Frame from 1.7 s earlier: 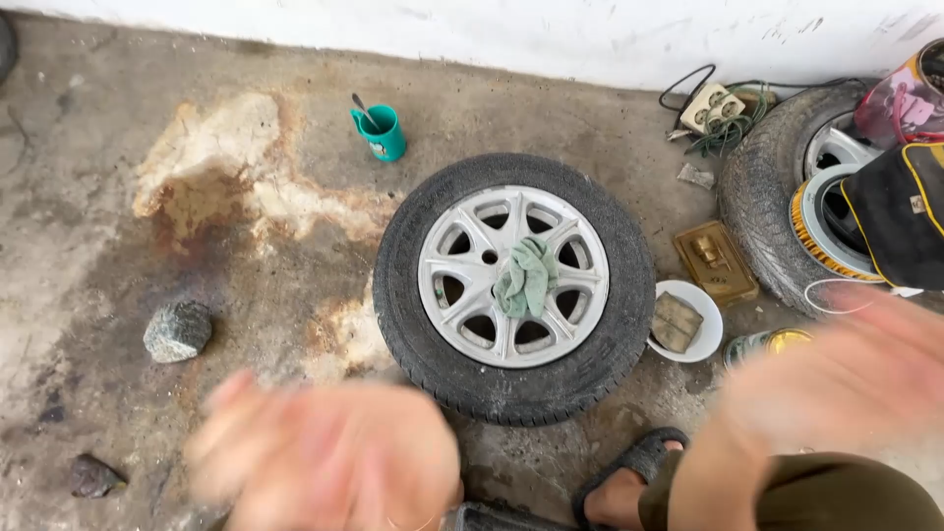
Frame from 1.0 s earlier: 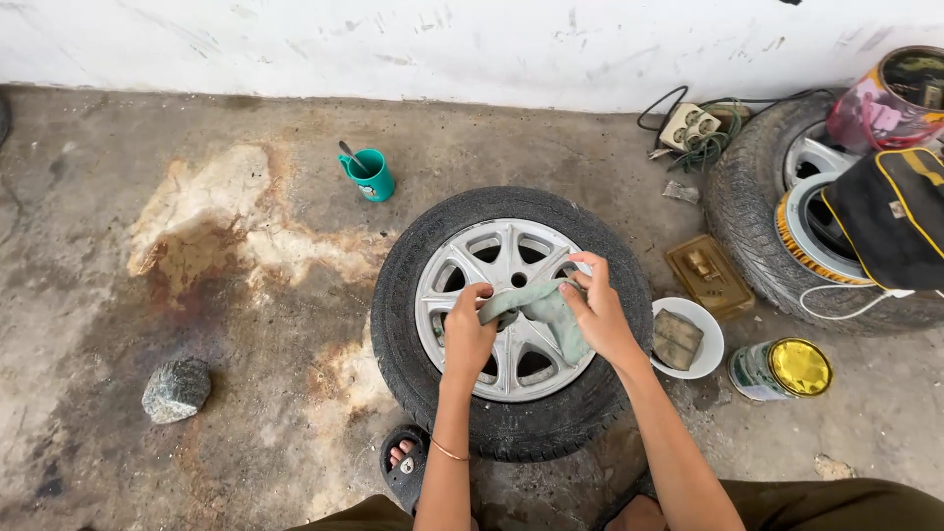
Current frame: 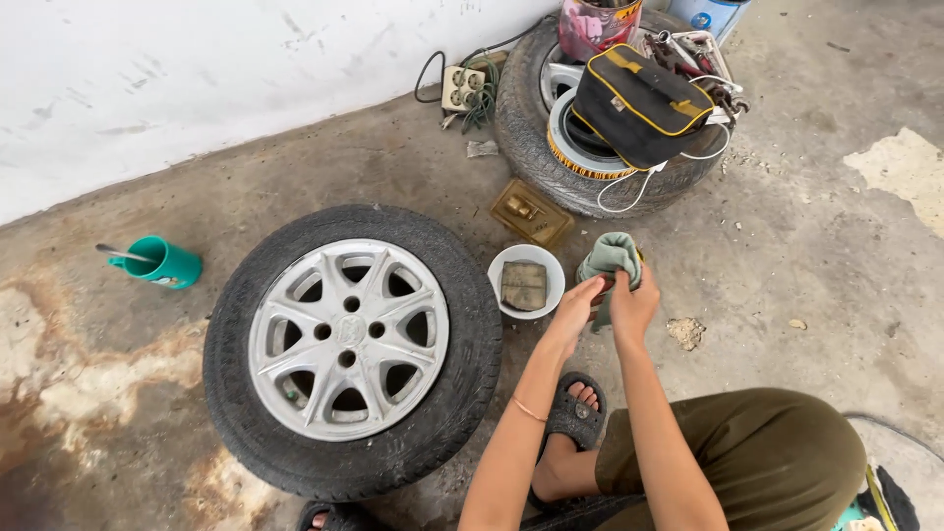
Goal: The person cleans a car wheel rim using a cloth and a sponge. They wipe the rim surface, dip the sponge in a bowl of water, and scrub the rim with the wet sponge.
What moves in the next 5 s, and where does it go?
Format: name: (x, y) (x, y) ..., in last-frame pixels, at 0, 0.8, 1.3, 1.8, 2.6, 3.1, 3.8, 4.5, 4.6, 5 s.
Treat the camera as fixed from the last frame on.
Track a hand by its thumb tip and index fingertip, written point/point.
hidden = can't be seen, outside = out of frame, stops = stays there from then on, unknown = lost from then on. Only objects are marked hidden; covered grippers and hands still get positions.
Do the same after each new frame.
light green cloth: (609, 265) (622, 257) (622, 257) (622, 257) (609, 231) (392, 293) (332, 258) (265, 318) (254, 296) (249, 291)
left hand: (601, 278)/(603, 274) (542, 301)/(542, 292) (502, 307)/(506, 301) (451, 319)/(452, 314) (453, 329)/(441, 332) (386, 355)/(390, 359) (250, 407)/(227, 403) (269, 409)/(225, 408) stops
right hand: (618, 271)/(627, 258) (534, 292)/(533, 279) (514, 317)/(513, 292) (536, 283)/(533, 277) (616, 241)/(617, 228) (374, 325)/(367, 309) (341, 285)/(323, 268) (298, 318)/(256, 315) (288, 310)/(255, 291) (286, 301)/(254, 289)

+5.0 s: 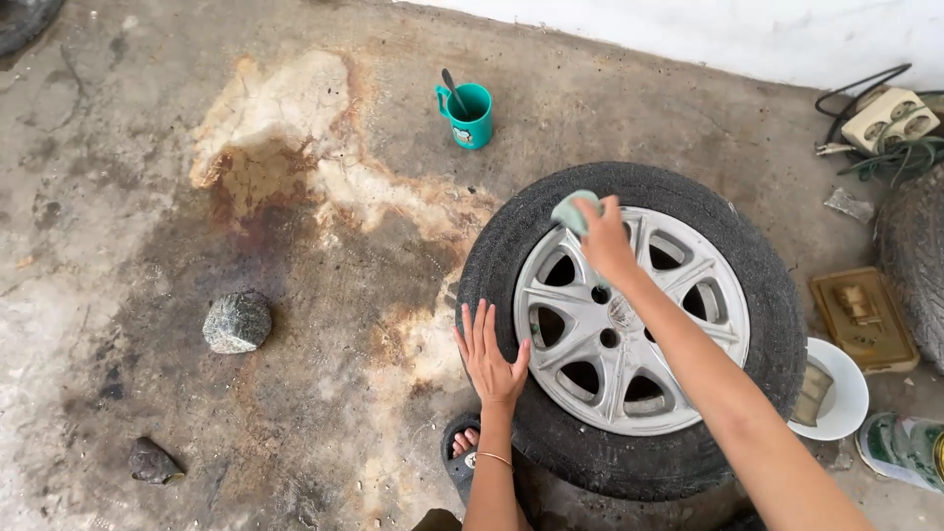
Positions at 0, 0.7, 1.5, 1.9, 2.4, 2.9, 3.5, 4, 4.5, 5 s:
light green cloth: (577, 212) (523, 274) (542, 309) (550, 304) (553, 315) (582, 390) (616, 352) (569, 349) (622, 318) (561, 360)
right hand: (581, 237)/(567, 208) (546, 283)/(528, 260) (537, 327)/(531, 303) (550, 327)/(560, 316) (547, 329)/(550, 310) (544, 371)/(560, 361) (570, 369)/(573, 354) (560, 362)/(560, 359) (610, 317)/(611, 294) (569, 378)/(565, 348)

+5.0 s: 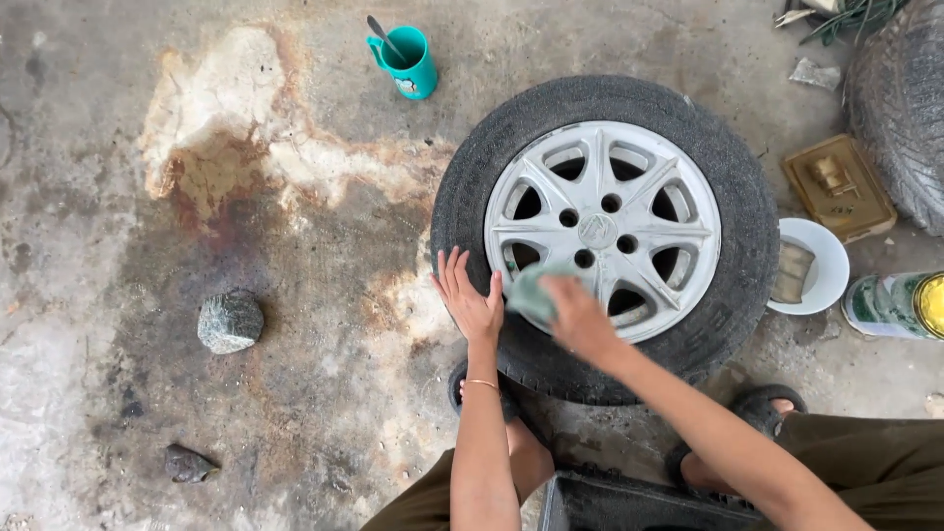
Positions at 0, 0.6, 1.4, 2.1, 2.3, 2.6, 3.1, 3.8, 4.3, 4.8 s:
light green cloth: (537, 292) (603, 264) (629, 256) (685, 288) (648, 263) (666, 258) (641, 213) (704, 128) (609, 203) (563, 190)
left hand: (501, 270)/(470, 254) (500, 272)/(472, 255) (572, 251)/(550, 234) (593, 251)/(551, 221) (588, 249)/(552, 220) stops
right hand: (553, 309)/(543, 281) (595, 295)/(593, 260) (637, 279)/(629, 252) (679, 283)/(691, 271) (661, 283)/(647, 252) (665, 255)/(656, 232) (668, 230)/(653, 206) (690, 170)/(691, 139) (631, 210)/(599, 210) (575, 183)/(545, 184)

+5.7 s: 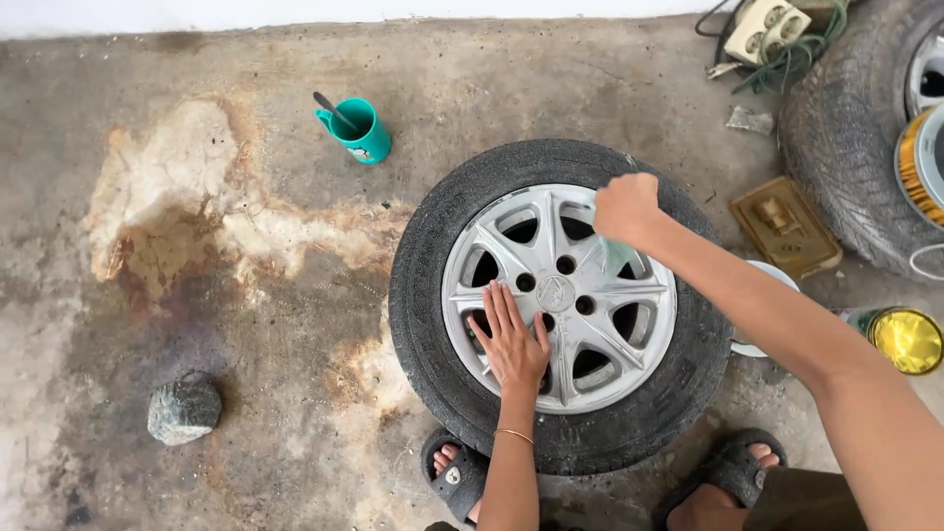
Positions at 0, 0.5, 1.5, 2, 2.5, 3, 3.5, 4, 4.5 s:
light green cloth: (615, 248) (596, 207) (655, 234) (648, 248) (647, 308) (657, 318) (601, 369) (603, 379) (526, 373)
left hand: (541, 316)/(506, 286) (540, 316)/(506, 286) (542, 316)/(506, 287) (541, 315)/(506, 286) (542, 318)/(507, 288) (542, 317)/(507, 288) (537, 317)/(500, 291) (478, 319)/(440, 307) (440, 329)/(405, 322)
right hand: (601, 217)/(614, 219) (594, 223)/(586, 221) (665, 264)/(632, 256) (633, 269)/(616, 242) (635, 306)/(631, 279) (644, 338)/(640, 325) (616, 385)/(607, 364) (601, 375)/(599, 354) (527, 383)/(526, 350)

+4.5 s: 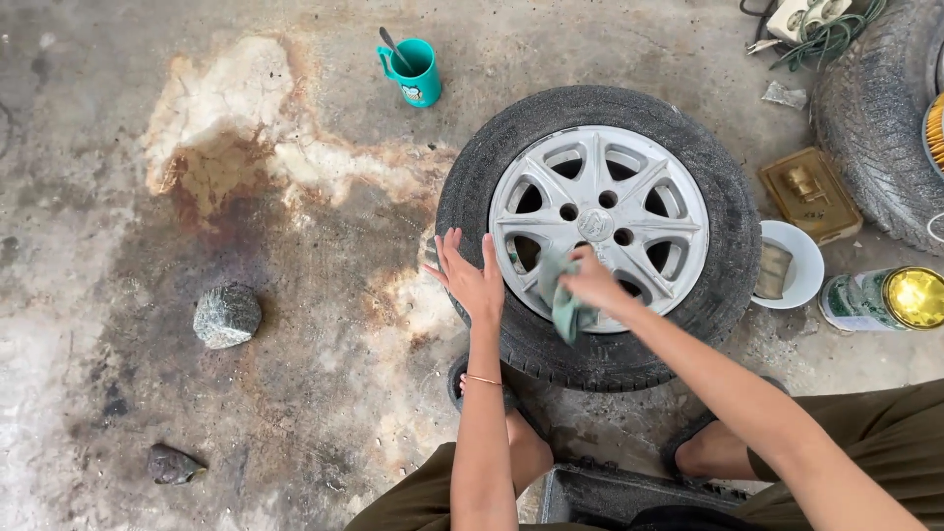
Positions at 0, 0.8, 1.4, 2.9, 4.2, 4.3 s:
light green cloth: (562, 292) (531, 260) (537, 171) (597, 178) (629, 279) (698, 263)
left hand: (489, 238)/(456, 232) (477, 225)/(445, 222) (474, 225)/(449, 221) (468, 215)/(442, 212) (587, 193)/(558, 179) (616, 197)/(597, 184)
right hand: (562, 301)/(563, 271) (530, 253)/(543, 233) (520, 195)/(509, 195) (595, 191)/(574, 174) (614, 301)/(596, 288) (690, 277)/(692, 248)

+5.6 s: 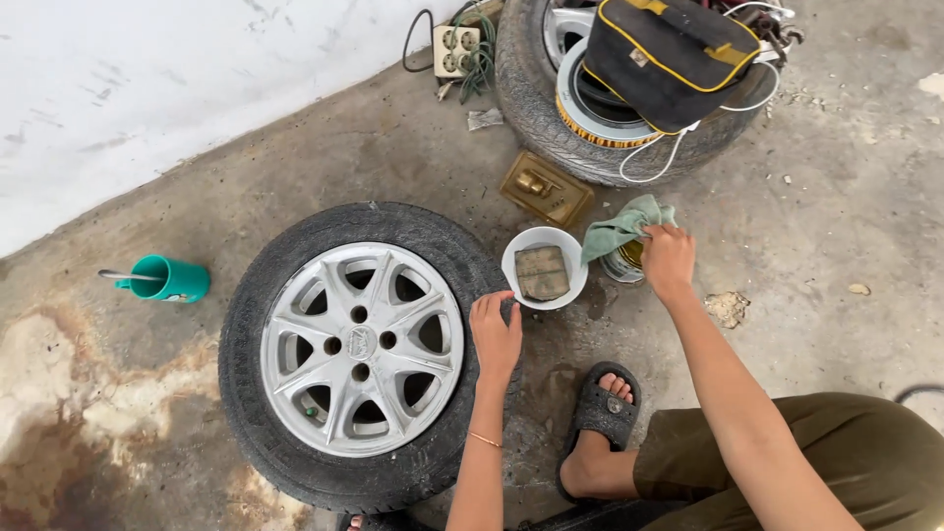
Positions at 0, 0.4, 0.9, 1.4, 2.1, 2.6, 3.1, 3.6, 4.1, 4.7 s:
flat gray-brown sanding sponge with red back: (541, 273) (540, 270) (536, 253) (544, 258) (545, 262) (554, 246) (552, 237) (433, 278) (368, 312) (371, 284)
left hand: (516, 305)/(513, 293) (519, 313)/(489, 284) (531, 317)/(494, 284) (380, 329)/(331, 328) (374, 350)/(322, 343) (371, 349)/(325, 342) (434, 303)/(386, 276) (346, 353)/(332, 338) (341, 368)/(314, 355) (341, 367)/(313, 354)
right hand: (647, 241)/(644, 235) (530, 294)/(533, 280) (542, 267)/(552, 273) (542, 288)/(533, 267) (551, 289)/(553, 263) (538, 258)/(563, 254) (540, 253)/(558, 257) (425, 294)/(435, 287) (374, 336)/(362, 304) (368, 319)/(370, 286)

